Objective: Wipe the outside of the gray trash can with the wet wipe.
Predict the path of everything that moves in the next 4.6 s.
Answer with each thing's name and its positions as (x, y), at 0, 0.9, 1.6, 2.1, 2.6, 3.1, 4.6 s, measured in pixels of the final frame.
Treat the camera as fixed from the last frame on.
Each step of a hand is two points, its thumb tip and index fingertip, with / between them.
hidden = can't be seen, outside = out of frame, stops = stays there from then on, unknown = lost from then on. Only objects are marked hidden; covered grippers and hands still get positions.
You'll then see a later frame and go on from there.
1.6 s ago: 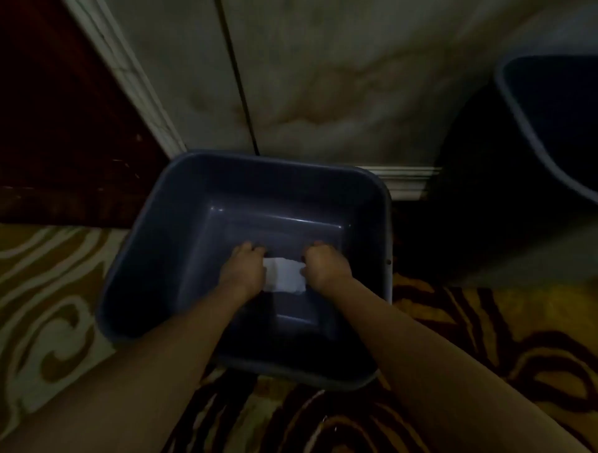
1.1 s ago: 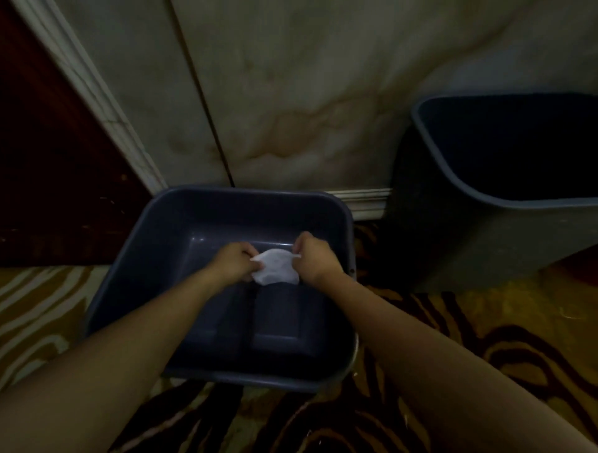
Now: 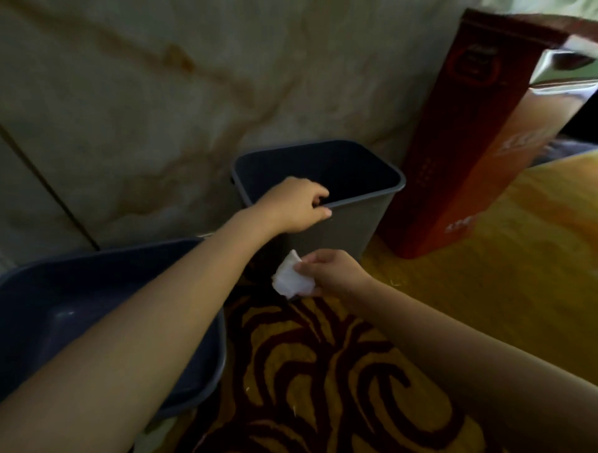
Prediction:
white wet wipe: (291, 277) (345, 186) (390, 217) (300, 213) (402, 270) (341, 260) (345, 254)
gray trash can: (320, 204) (349, 258) (342, 254) (333, 254) (325, 252) (327, 254) (345, 259)
left hand: (330, 209)/(329, 187) (320, 200)/(329, 203) (308, 206)/(311, 202) (290, 214)/(303, 215) (294, 210)/(300, 210) (293, 211)/(297, 215) (320, 288)/(322, 269)
right hand: (295, 265)/(294, 269) (340, 189)/(341, 195) (386, 225)/(386, 210) (292, 229)/(290, 216) (398, 272)/(393, 268) (339, 277)/(338, 260) (345, 269)/(342, 250)

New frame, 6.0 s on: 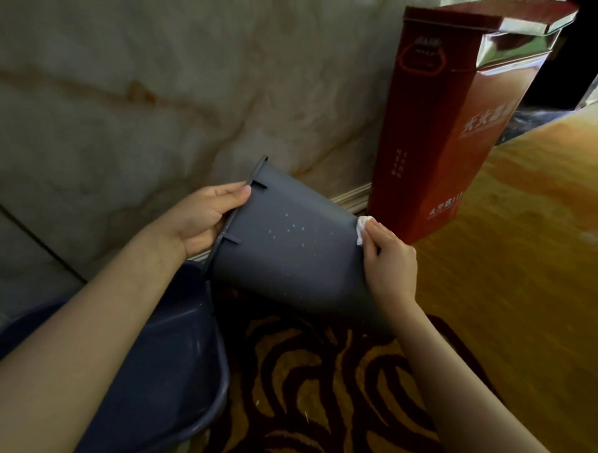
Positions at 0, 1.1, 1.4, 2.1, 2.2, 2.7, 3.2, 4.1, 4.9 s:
white wet wipe: (363, 229) (326, 233) (312, 204) (347, 192) (351, 191) (354, 181) (405, 211) (404, 251) (341, 208)
gray trash can: (299, 248) (323, 238) (330, 232) (319, 222) (322, 222) (337, 214) (339, 216) (317, 244) (317, 236)
left hand: (251, 191)/(267, 190) (293, 169)/(302, 171) (313, 152)/(320, 158) (306, 171)/(321, 160) (313, 169)/(328, 156) (337, 148)/(344, 164) (345, 144)/(346, 163) (323, 132)/(325, 152) (294, 194)/(313, 172)
right hand: (366, 229)/(359, 226) (316, 250)/(322, 222) (303, 225)/(307, 199) (347, 197)/(349, 182) (352, 195)/(354, 179) (348, 199)/(356, 175) (402, 220)/(411, 201) (401, 259)/(411, 242) (332, 221)/(338, 199)

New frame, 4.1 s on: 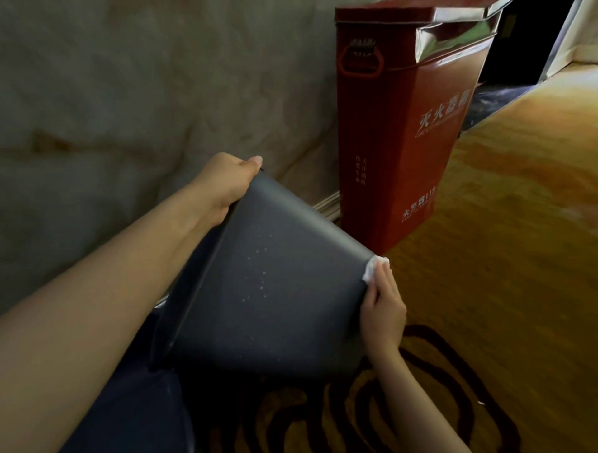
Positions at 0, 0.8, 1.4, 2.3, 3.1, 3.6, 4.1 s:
white wet wipe: (375, 268) (296, 235) (273, 246) (319, 280) (285, 255) (313, 265) (366, 307)
gray trash can: (273, 280) (268, 274) (265, 270) (279, 267) (294, 263) (296, 264) (298, 269)
left hand: (261, 156)/(265, 179) (235, 231)/(254, 203) (241, 219)/(253, 197) (263, 206)/(274, 190) (297, 216)/(303, 227) (296, 239)/(293, 267) (300, 228)/(311, 251)
right hand: (372, 277)/(381, 256) (287, 251)/(291, 225) (269, 264)/(266, 232) (315, 296)/(322, 265) (275, 277)/(294, 240) (307, 282)/(323, 247) (362, 314)/(370, 290)

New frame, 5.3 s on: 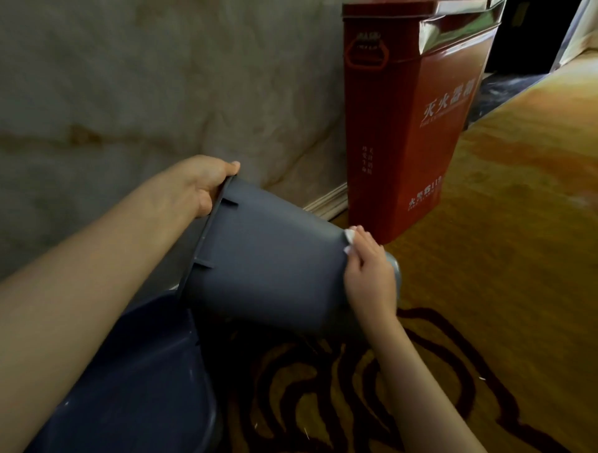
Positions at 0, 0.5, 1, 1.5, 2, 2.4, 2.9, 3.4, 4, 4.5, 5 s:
white wet wipe: (350, 238) (367, 249) (383, 259) (327, 234) (384, 251) (343, 234) (314, 215) (354, 230) (238, 213) (350, 244) (371, 271)
gray trash can: (288, 260) (293, 252) (298, 245) (296, 245) (297, 241) (300, 237) (296, 237) (269, 257) (266, 283) (271, 268) (287, 249)

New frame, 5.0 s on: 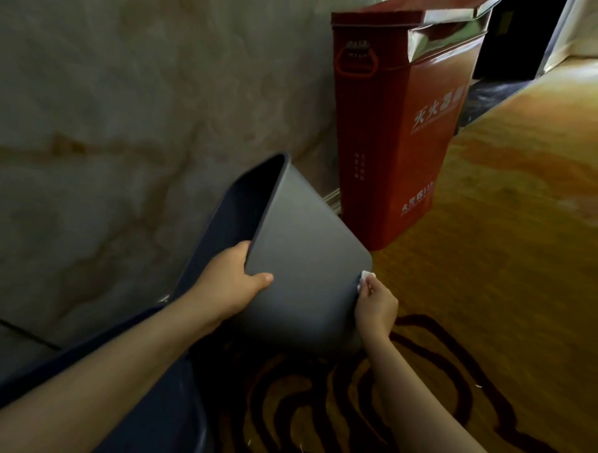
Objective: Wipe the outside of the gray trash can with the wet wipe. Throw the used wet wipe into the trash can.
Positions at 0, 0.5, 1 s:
white wet wipe: (364, 279) (332, 288) (247, 212)
gray trash can: (278, 260) (260, 249) (222, 269)
left hand: (273, 275)/(266, 251) (259, 261)/(259, 252) (218, 285)/(224, 280)
right hand: (368, 276)/(358, 278) (337, 280)/(333, 277) (255, 205)/(245, 194)

